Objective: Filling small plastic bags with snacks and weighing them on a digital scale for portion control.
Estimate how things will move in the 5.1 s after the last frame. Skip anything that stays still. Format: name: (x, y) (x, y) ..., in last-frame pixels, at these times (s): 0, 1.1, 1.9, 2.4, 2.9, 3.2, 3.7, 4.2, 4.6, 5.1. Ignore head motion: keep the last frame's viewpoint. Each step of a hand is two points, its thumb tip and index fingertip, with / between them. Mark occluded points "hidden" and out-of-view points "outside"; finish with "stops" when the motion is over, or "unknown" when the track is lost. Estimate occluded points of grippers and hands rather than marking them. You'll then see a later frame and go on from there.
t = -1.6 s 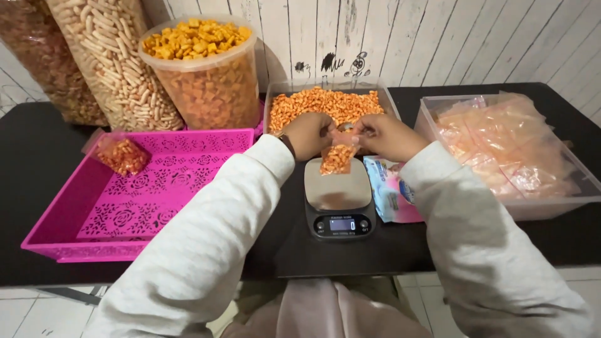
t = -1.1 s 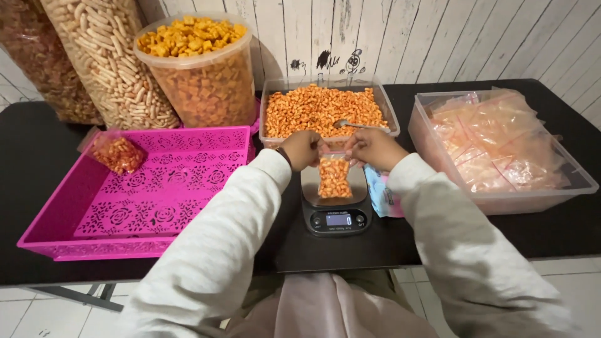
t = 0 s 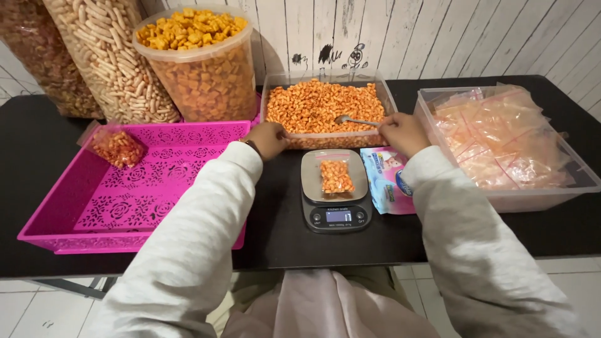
small zip bag filled with orange snacks: (335, 175) (332, 166) (196, 137) (157, 149) (149, 147) (143, 148) (129, 149) stops
left hand: (288, 142)/(286, 139) (324, 147)/(325, 143) (166, 121)/(167, 119) (129, 143)/(128, 140) (111, 138)/(105, 138) (100, 115)/(93, 123) (239, 84)/(231, 97) (398, 119)/(380, 127) (454, 144)/(450, 132) (464, 144)/(463, 130)
right hand: (381, 129)/(379, 128) (339, 144)/(337, 134) (188, 121)/(187, 116) (147, 132)/(141, 123) (151, 164)/(138, 148) (160, 140)/(151, 130) (322, 93)/(318, 86) (476, 133)/(480, 123) (476, 133)/(478, 133) (483, 128)/(506, 114)

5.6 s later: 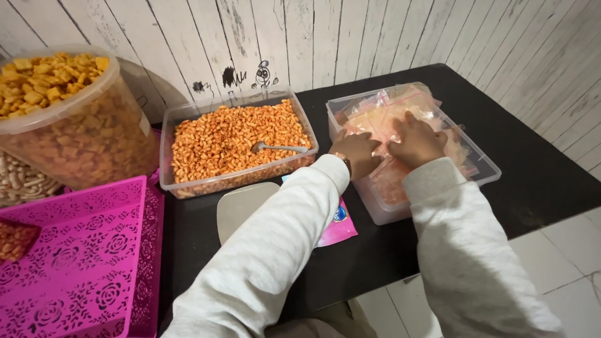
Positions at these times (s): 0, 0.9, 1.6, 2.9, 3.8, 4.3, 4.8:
small clear zip bag: (385, 134) (360, 105) (222, 131) (230, 135) (224, 131) (236, 148) (221, 142)
left hand: (383, 156)/(381, 142) (350, 99)/(348, 87) (215, 128)/(214, 124) (239, 155)/(213, 123) (208, 138)/(188, 103) (238, 163)/(233, 125) (233, 156)/(222, 128)
right hand: (384, 139)/(392, 121) (365, 109)/(376, 77) (235, 130)/(232, 102) (252, 138)/(239, 121) (242, 141)/(241, 116) (241, 156)/(238, 131) (281, 142)/(287, 136)

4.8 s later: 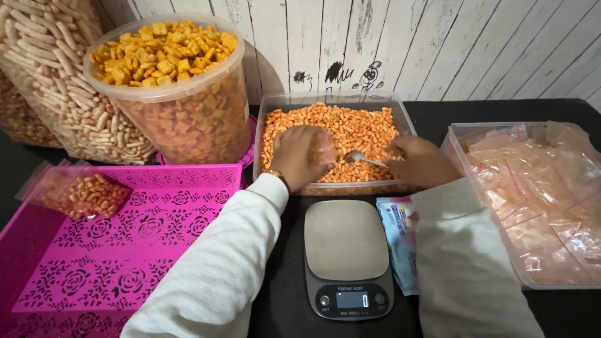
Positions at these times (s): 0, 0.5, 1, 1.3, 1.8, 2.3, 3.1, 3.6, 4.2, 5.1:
metal spoon: (371, 161) (370, 152) (370, 149) (373, 159) (377, 153) (376, 144) (356, 150) (374, 129) (362, 156) (384, 137)
left hand: (332, 166)/(326, 133) (328, 171)/(324, 135) (327, 172)/(325, 137) (329, 171)/(326, 138) (329, 164)/(319, 134) (332, 168)/(325, 141) (335, 162)/(332, 139) (329, 152)/(316, 131) (330, 154)/(313, 130) (335, 162)/(320, 133)
right hand: (388, 163)/(394, 156) (379, 153)/(377, 143) (388, 135)/(386, 138) (386, 138)/(382, 156) (407, 132)/(395, 142) (415, 121)/(402, 133) (368, 138)/(355, 140) (423, 119)/(408, 117) (378, 140)/(370, 146) (426, 122)/(415, 127)

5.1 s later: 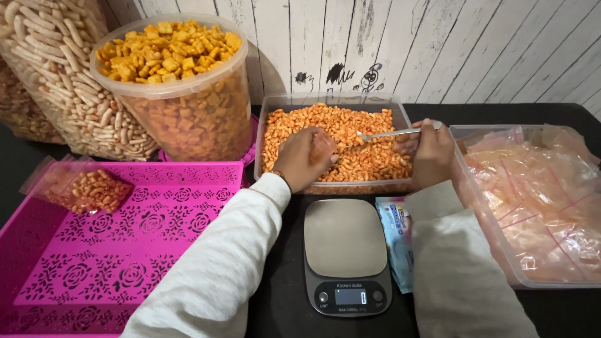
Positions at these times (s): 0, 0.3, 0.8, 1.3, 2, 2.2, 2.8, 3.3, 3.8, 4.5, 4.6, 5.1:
metal spoon: (385, 134) (367, 140) (360, 137) (359, 134) (365, 148) (366, 154) (373, 150) (380, 134) (356, 134) (369, 143) (365, 147) (342, 152)
small clear zip bag: (322, 148) (326, 153) (323, 155) (325, 154) (316, 143) (316, 143) (319, 144) (322, 147) (323, 149) (320, 143) (320, 143) (310, 137)
left hand: (336, 160)/(321, 132) (339, 167)/(328, 135) (338, 161)/(327, 136) (335, 163)/(325, 132) (328, 156)/(310, 122) (328, 155)/(310, 121) (332, 157)/(314, 124) (333, 161)/(317, 133) (331, 161)/(319, 135) (331, 155)/(314, 131) (330, 155)/(314, 131) (323, 141)/(306, 121)
right hand: (426, 122)/(415, 127) (399, 124)/(392, 128) (389, 127)/(389, 128) (394, 122)/(396, 123) (387, 133)/(384, 139) (384, 139)/(378, 146) (402, 134)/(395, 141) (417, 130)/(411, 128) (383, 128)/(381, 126) (393, 137)/(382, 137) (390, 139)/(378, 140) (354, 156)/(348, 152)

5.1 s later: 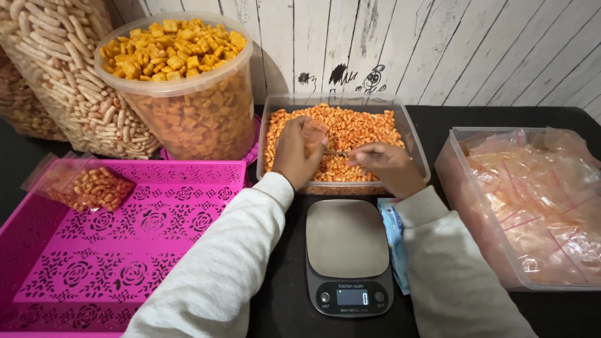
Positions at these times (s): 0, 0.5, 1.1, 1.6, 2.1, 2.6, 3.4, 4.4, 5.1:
metal spoon: (346, 153) (331, 165) (390, 141) (397, 145) (385, 157) (384, 144) (386, 141) (380, 161) (380, 153)
small clear zip bag: (314, 137) (302, 130) (320, 145) (325, 151) stops
left hand: (326, 141)/(309, 121) (314, 132)/(295, 111) (333, 155)/(317, 129) (337, 168)/(325, 137) (336, 169)/(325, 136) (336, 173)/(327, 138) (334, 166)/(322, 135) stops
right hand: (357, 157)/(352, 153) (352, 153)/(341, 155) (424, 126)/(409, 128) (430, 120)/(414, 133) (416, 132)/(405, 140) (432, 123)/(418, 129) (424, 125)/(409, 132) (411, 127)/(398, 144) (428, 129)/(415, 141)

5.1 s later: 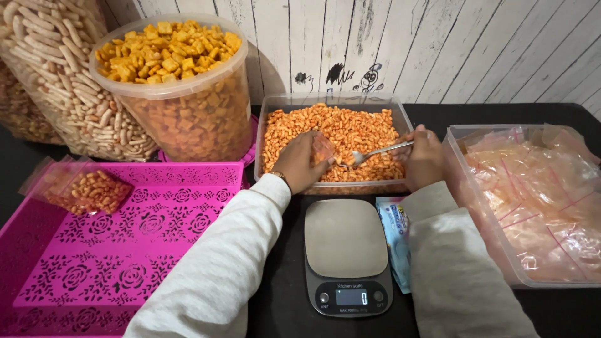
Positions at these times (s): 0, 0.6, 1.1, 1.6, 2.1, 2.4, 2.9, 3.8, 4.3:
metal spoon: (377, 151) (359, 135) (349, 146) (369, 145) (373, 138) (365, 152) (366, 160) (348, 138) (347, 147)
small clear zip bag: (323, 150) (323, 153) (328, 156) (313, 143) (313, 143) (317, 146) (317, 146) (323, 151) (325, 157)
left hand: (332, 163)/(319, 134) (332, 164)/(321, 137) (335, 170)/(329, 138) (322, 151)/(308, 127) (324, 151)/(307, 128) (330, 157)/(313, 131) (326, 158)/(312, 130) (331, 167)/(321, 138) (330, 175)/(325, 141)
right hand: (425, 126)/(412, 138) (407, 119)/(391, 126) (381, 131)/(372, 137) (413, 123)/(401, 130) (404, 127)/(393, 131) (398, 132)/(386, 140) (394, 137)/(388, 143) (381, 128)/(375, 130) (374, 135)/(370, 143)

